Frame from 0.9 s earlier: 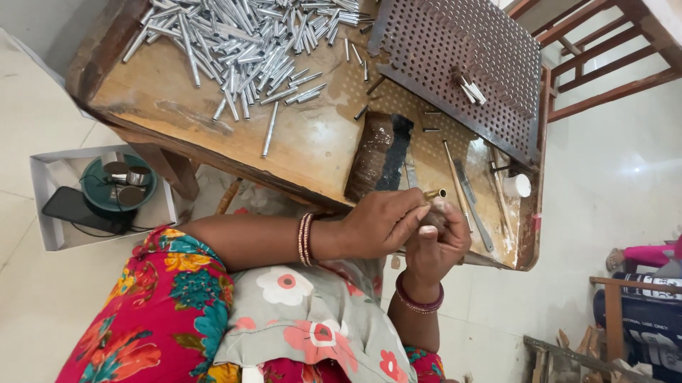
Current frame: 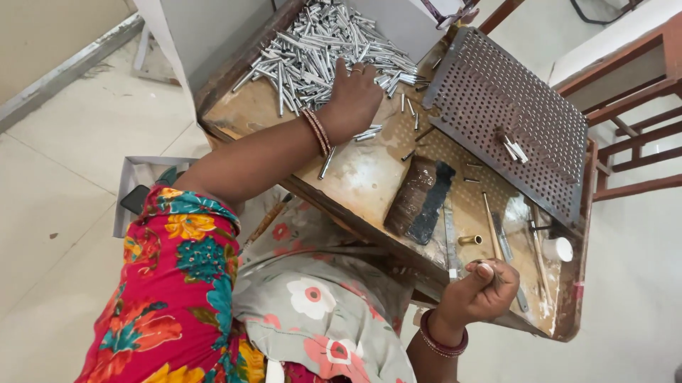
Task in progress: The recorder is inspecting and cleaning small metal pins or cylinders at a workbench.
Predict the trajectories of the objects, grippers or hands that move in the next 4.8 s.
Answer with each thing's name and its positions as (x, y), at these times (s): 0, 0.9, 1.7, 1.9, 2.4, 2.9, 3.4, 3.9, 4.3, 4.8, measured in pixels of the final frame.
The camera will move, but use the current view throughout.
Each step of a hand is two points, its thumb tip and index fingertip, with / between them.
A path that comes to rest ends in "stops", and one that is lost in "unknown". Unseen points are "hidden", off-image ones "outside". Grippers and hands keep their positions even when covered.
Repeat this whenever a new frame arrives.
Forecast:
small silver metal pin: hidden (426, 285) (438, 266) (437, 267) (433, 258) (432, 265) (414, 223) (415, 200) (418, 210) (437, 258)
thin wooden stick tool: (493, 232) (493, 232) (493, 232) (493, 232) (493, 232) (493, 232) (490, 239) (441, 259) (445, 260) (518, 258)
left hand: (365, 104)/(367, 99) (422, 292)/(425, 284) (426, 265)/(432, 254) (425, 265)/(434, 254) (427, 261)/(431, 250) (428, 271)/(428, 261) (418, 234)/(414, 232) (414, 206)/(417, 206) (417, 218)/(417, 222) (437, 273)/(431, 263)
right hand: (489, 268)/(488, 266) (467, 269)/(463, 264) (456, 274)/(456, 271) (450, 275)/(456, 270) (450, 282)/(461, 269) (431, 295)/(463, 258) (494, 247)/(502, 245) (452, 275)/(458, 276) (458, 270)/(465, 269) (427, 275)/(435, 266)

